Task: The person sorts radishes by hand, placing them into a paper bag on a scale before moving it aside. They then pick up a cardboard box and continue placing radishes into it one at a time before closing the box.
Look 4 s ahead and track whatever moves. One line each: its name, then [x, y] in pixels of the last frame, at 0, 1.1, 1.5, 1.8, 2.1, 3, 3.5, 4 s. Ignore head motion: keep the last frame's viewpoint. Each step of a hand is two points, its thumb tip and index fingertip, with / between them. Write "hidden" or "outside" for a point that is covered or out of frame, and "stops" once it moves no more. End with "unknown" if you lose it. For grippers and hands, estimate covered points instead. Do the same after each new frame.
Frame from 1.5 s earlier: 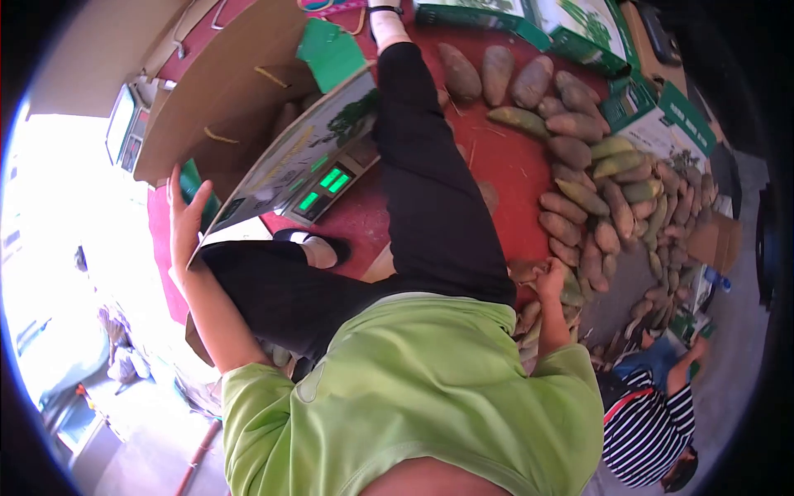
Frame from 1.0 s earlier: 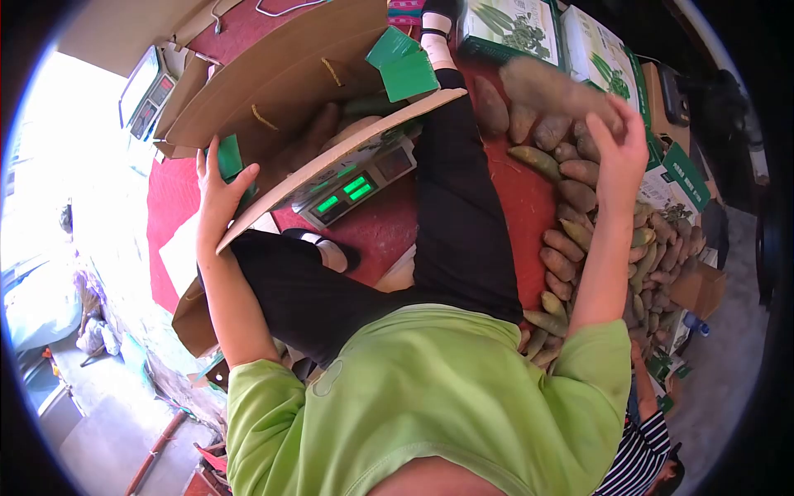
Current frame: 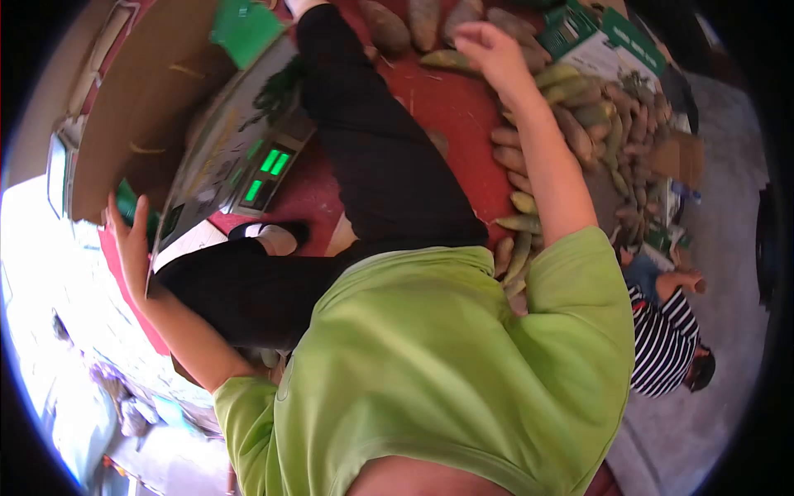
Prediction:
plump brown radish: hidden hidden [476, 233] [482, 150] [459, 9] [197, 88] stops
left hand: [140, 199]/[114, 190] [134, 199]/[119, 190] [132, 200]/[117, 192] [138, 198]/[112, 191] [139, 199]/[112, 196] [130, 195]/[111, 194] [106, 210]/[110, 202] [108, 212]/[114, 195]
right hand: [457, 47]/[457, 34] [472, 276]/[476, 255] [475, 245]/[487, 232] [480, 172]/[495, 143] [450, 42]/outside [165, 66]/[135, 37] [469, 102]/[468, 90] [483, 183]/[484, 176]

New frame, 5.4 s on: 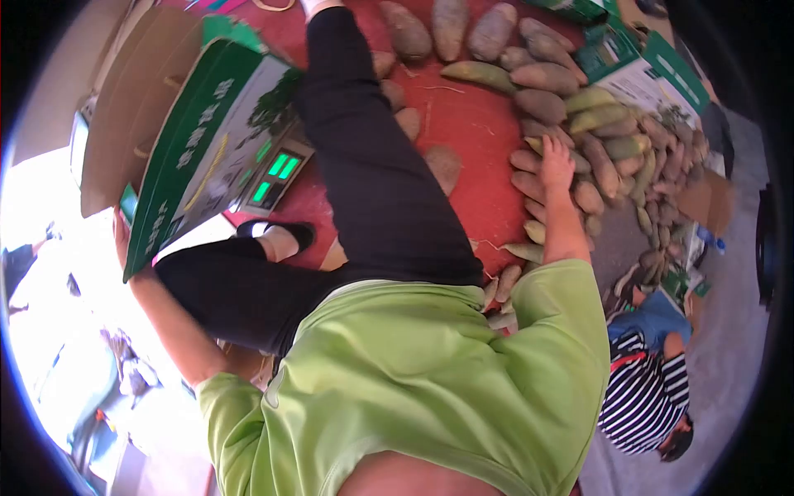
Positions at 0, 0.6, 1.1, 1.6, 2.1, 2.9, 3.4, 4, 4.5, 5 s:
green and white radish gift box: [192, 136] [200, 133] [206, 131] [204, 142] [214, 143] [207, 133] [201, 131] [197, 115] [198, 112] [172, 140]
long green radish: [564, 155] [570, 133] outside [180, 140] stops
left hand: [118, 215]/[128, 195] [115, 213]/[120, 201] [113, 216]/[119, 204] [114, 219]/[120, 207] [114, 222]/[122, 212] [115, 222]/[123, 212] [111, 231]/[117, 223] [122, 225]/[133, 221] [130, 217]/[145, 213] [109, 245]/[127, 229]
right hand: [549, 155]/[547, 135] [554, 134]/[567, 122] outside [84, 135]/[89, 95] [272, 3]/outside [241, 25]/[248, 24] [232, 27]/[238, 31] [237, 29]/[244, 34] [231, 29]/[238, 32] [155, 64]/[174, 55]

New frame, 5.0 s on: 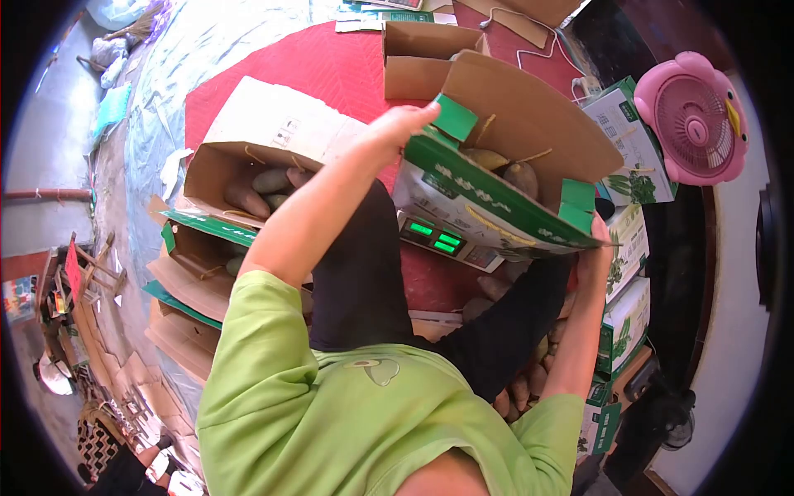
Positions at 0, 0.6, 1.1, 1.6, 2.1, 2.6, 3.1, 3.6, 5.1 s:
green and white radish gift box: [506, 174] [360, 96] [301, 104] stops
left hand: [436, 103]/[438, 123] [240, 53]/[257, 63] [198, 99]/[202, 100] [295, 64]/[294, 50] [512, 267]/[533, 254] [473, 254]/[486, 237] [468, 247]/[478, 233] [473, 248]/[479, 234] [473, 242]/[474, 232]
right hand: [601, 218]/[588, 206] [459, 112]/[458, 107] [401, 152]/[401, 149] [564, 231]/[559, 223] [553, 329]/[553, 325] [527, 344]/[526, 341] [542, 349]/[542, 346] [570, 342]/[570, 339] [601, 360]/[599, 370]

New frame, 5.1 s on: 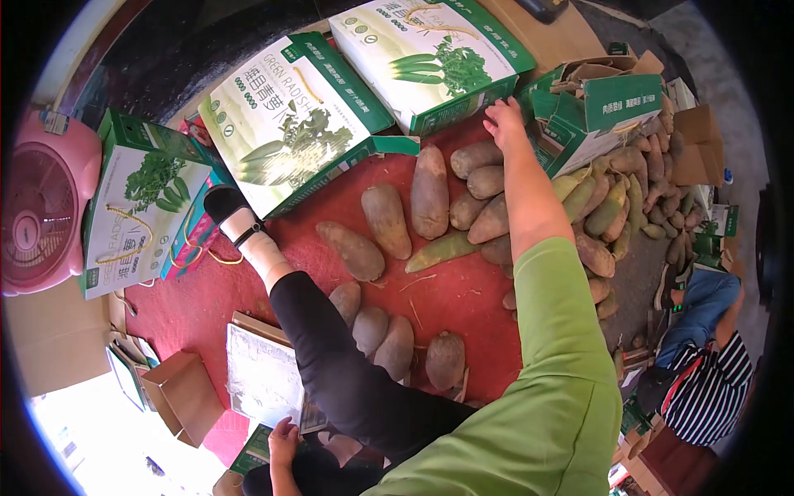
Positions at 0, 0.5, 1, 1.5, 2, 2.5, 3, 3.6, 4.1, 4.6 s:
green and white radish gift box: [431, 60] [426, 49] [403, 49] [357, 188] outside outside [214, 481] [227, 494] [227, 494] [251, 463]
left hand: [297, 429]/[291, 418] [297, 428]/[289, 417] [295, 433]/[287, 421] [283, 449]/[274, 438] [268, 471]/[254, 462] [285, 477]/[270, 464] [301, 472]/[278, 454] [301, 478]/[276, 458] outside outside/[230, 493]
right hand: [488, 109]/[510, 99] [481, 68]/[512, 57] outside unknown

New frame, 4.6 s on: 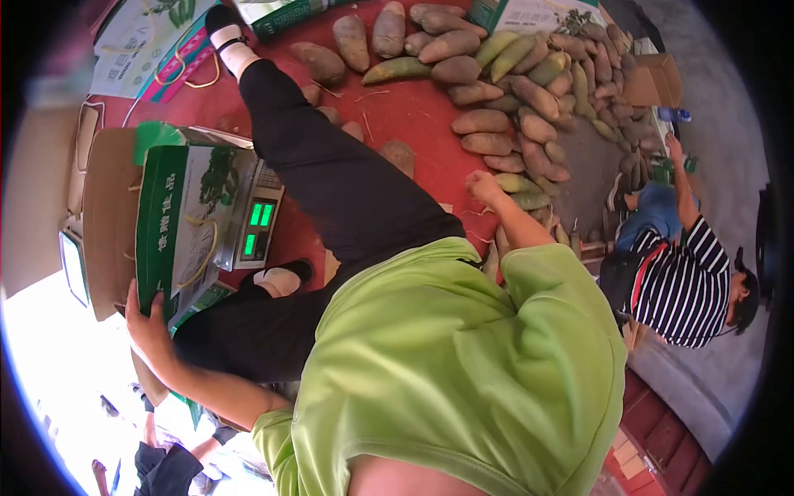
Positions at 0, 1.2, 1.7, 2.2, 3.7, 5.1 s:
green and white radish gift box: [167, 223] [173, 214] [163, 215] [148, 229] [165, 214] [167, 210]
small brownish radish: hidden [489, 276] [492, 235] [463, 179] hidden hidden
left hand: [151, 294]/[132, 281] [153, 284]/[147, 280] [155, 283]/[151, 280] [157, 288]/[154, 283] [155, 281]/[151, 277] [150, 283]/[145, 276]
right hand: [466, 183]/[465, 181] [484, 254]/[481, 248] [480, 229]/[475, 231] [464, 131]/[455, 126] [211, 107]/[197, 96] [500, 148]/[512, 134]

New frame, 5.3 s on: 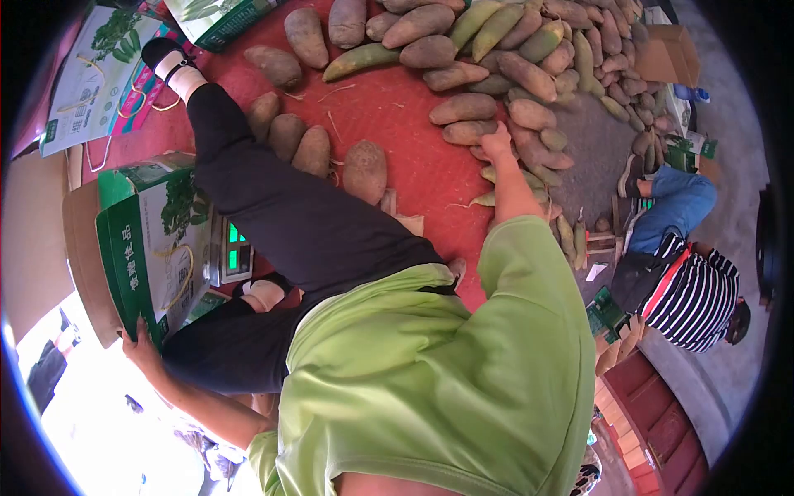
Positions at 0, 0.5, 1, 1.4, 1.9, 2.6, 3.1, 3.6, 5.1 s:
green and white radish gift box: [143, 248] [142, 250] [140, 249] [121, 263] [126, 281] [134, 256] [137, 249] [137, 242] [119, 269]
reddish-brown oblong radish: [469, 133] [399, 160] [402, 148] [295, 90] [66, 305] hidden hidden hidden hidden
right hand: [478, 138]/[496, 122] [424, 173]/[435, 149] [395, 168]/[415, 151] [302, 118]/[313, 69] [91, 298]/[70, 279] [136, 140]/[128, 127] [421, 46]/[432, 26] [416, 69]/[437, 41] [111, 283]/[106, 271]

